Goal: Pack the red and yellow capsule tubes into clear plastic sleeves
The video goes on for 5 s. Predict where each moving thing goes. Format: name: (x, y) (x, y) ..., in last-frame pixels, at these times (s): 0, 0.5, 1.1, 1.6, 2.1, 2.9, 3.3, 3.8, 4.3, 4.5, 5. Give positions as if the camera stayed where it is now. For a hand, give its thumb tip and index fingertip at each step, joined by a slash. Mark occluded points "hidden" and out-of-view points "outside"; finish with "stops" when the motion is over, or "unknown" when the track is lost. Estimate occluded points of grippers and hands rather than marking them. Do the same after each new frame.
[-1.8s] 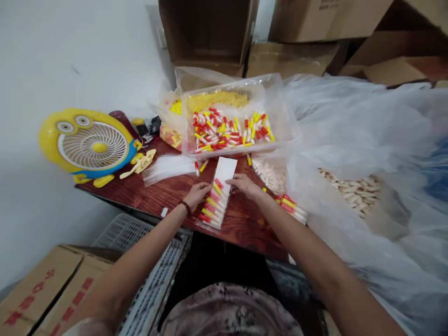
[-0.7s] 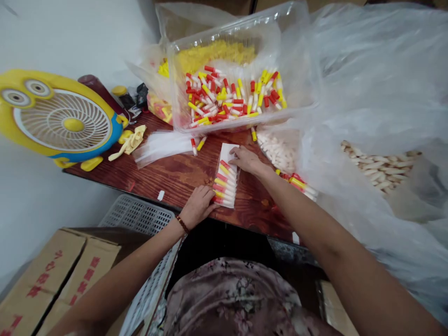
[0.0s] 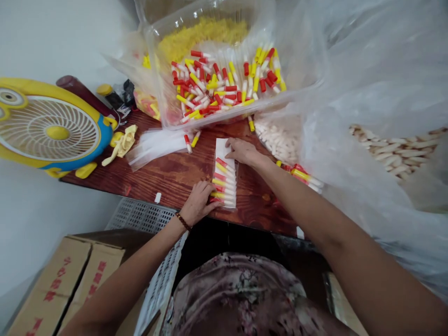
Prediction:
clear sleeve filled with red and yellow tubes: (224, 184) (225, 186) (225, 186) (226, 188) (227, 190) stops
left hand: (223, 203)/(217, 194) (223, 198)/(219, 187) (224, 196)/(217, 181) (224, 192)/(218, 187) (227, 188)/(219, 179) (229, 190)/(231, 184) (221, 188)/(222, 183) (222, 170)/(220, 172) (222, 179)/(220, 178) (221, 181)/(220, 176) (221, 175)/(219, 175)

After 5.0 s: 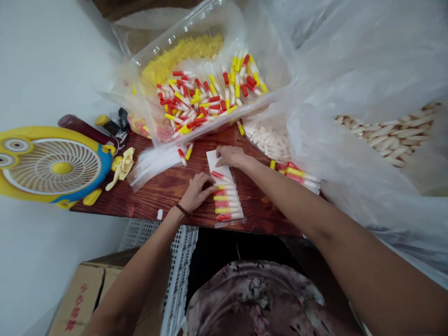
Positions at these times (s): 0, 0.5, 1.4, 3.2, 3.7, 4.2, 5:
clear sleeve filled with red and yellow tubes: (227, 199) (227, 199) (230, 201) hidden (199, 250) (192, 240) (219, 222)
white card strip: (222, 177) (222, 176) (224, 176) (218, 174) (212, 188) (218, 178) (229, 157)
left hand: (216, 184)/(215, 184) (216, 172)/(214, 177) (223, 188)/(219, 182) unknown
right hand: (217, 164)/(218, 157) (217, 164)/(218, 156) (216, 166)/(218, 158) (215, 145)/(216, 144) (212, 154)/(213, 152) unknown

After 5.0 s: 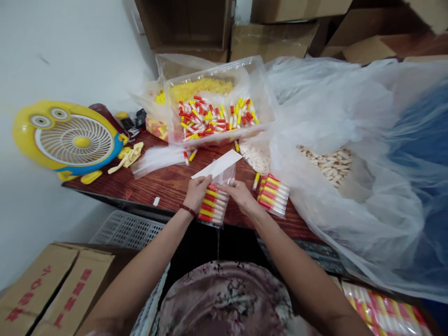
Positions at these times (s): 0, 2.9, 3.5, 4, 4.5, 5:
clear sleeve filled with red and yellow tubes: (214, 203) hidden hidden hidden (261, 221) (284, 215)

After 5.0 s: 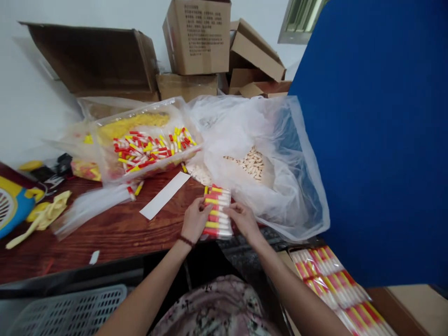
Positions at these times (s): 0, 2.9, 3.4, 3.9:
clear sleeve filled with red and yellow tubes: (218, 217) hidden (373, 302) (373, 302)
clear sleeve filled with red and yellow tubes: (219, 195) (219, 195) (218, 202) (222, 211)
left hand: (211, 206)/(209, 203) (218, 216)/(214, 211) (215, 204)/(211, 204) (219, 209)/(211, 207)

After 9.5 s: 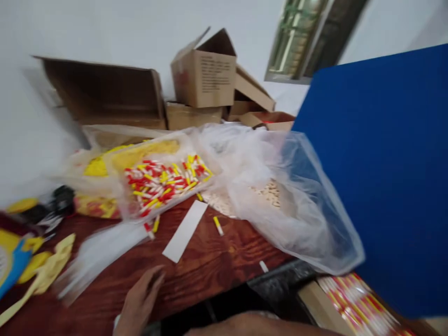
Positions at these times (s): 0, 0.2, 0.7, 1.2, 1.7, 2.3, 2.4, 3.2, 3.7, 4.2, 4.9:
white card strip: (186, 231) (186, 231) (186, 231) (186, 231) (187, 227) (190, 225) (187, 222) (185, 231) (186, 230) (179, 249) (171, 270)
empty clear plastic sleeve: hidden hidden hidden (96, 250) (58, 285) (136, 316) (136, 316) (150, 295) (137, 303) (162, 281) (166, 281)
left hand: (161, 278)/(162, 269) (144, 281)/(147, 274) (104, 254)/(103, 253) (102, 235)/(98, 238) (56, 260)/(55, 262) (137, 279)/(133, 294) (137, 280)/(133, 298) (153, 270)/(147, 286) (145, 268)/(142, 288) (166, 257)/(160, 269) (176, 241)/(173, 254)
right hand: outside (182, 327)/(167, 308) (189, 245)/(185, 246) (195, 246)/(190, 249) (190, 230)/(186, 230) (184, 225)/(184, 222) (183, 220)/(183, 219) (178, 226)/(178, 228) (182, 225)/(183, 227) (171, 236)/(169, 239) (186, 228)/(183, 232)

